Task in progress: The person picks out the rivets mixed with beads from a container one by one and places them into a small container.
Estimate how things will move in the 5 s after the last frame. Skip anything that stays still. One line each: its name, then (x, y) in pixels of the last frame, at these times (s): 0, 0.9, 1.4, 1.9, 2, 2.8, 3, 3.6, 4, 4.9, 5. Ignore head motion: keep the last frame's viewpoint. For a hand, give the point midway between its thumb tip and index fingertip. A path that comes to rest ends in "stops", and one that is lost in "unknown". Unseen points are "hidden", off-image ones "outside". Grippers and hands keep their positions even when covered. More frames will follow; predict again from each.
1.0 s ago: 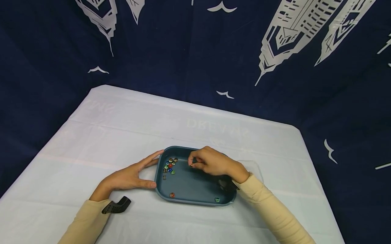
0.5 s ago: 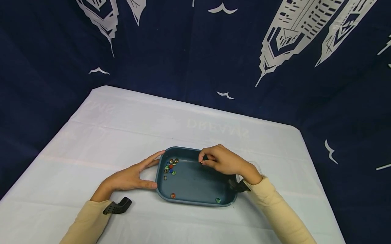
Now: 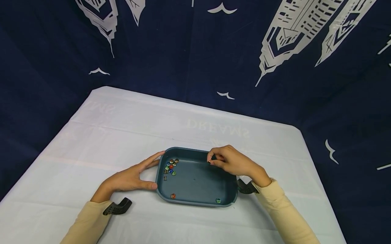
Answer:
small metal rivet: (210, 163) (226, 162) (235, 164) (240, 166) (242, 166) (244, 169) hidden hidden hidden hidden hidden
right hand: (213, 163) (230, 163) (239, 165) (245, 166) (246, 167) (249, 170) stops

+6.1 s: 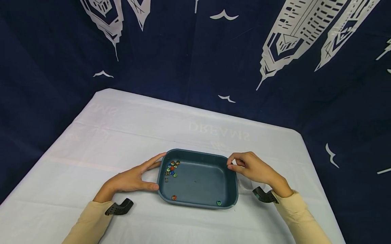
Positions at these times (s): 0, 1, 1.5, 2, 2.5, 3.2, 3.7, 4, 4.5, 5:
right hand: (232, 167) (217, 167) (208, 167) (199, 168) (189, 171) (174, 177) (171, 179) (170, 180) stops

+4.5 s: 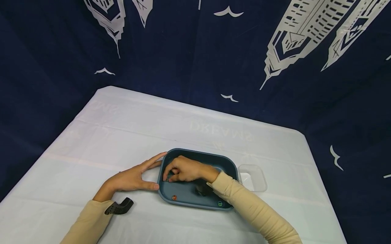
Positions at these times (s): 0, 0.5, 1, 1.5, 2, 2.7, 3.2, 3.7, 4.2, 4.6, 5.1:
small metal rivet: (167, 181) (168, 181) (168, 181) (167, 178) (169, 174) (179, 173) (188, 171) (205, 172) (217, 170) (224, 170) (235, 170)
right hand: (170, 181) (170, 182) (171, 181) (171, 179) (173, 175) (183, 172) (193, 171) (209, 173) (222, 171) (228, 172) (239, 170)

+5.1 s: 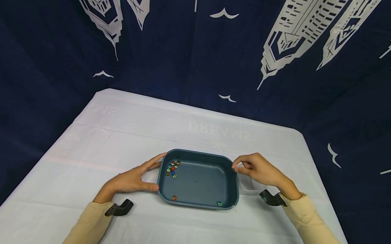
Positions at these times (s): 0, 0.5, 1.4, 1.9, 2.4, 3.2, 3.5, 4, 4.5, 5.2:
small metal rivet: (233, 169) (243, 169) hidden hidden hidden hidden hidden hidden hidden hidden
right hand: (238, 170) (248, 171) (252, 171) (250, 170) (246, 169) (238, 170) (235, 170) (228, 170) (224, 171) (220, 172)

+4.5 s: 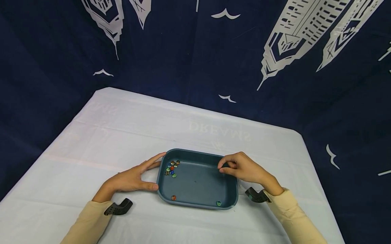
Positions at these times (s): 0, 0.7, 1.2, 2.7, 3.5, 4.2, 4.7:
right hand: (223, 171) (220, 172) (217, 172) (197, 172) (185, 170) (174, 173) (170, 174)

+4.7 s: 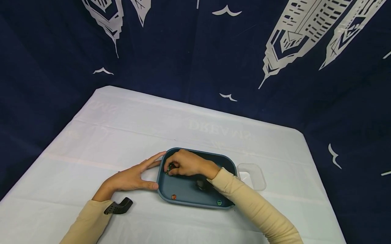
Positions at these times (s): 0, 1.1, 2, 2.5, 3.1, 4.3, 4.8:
small metal rivet: hidden hidden (168, 173) (167, 173) (168, 172) (177, 171) (182, 169)
right hand: (170, 173) (171, 174) (171, 173) (170, 174) (172, 173) (180, 171) (186, 169)

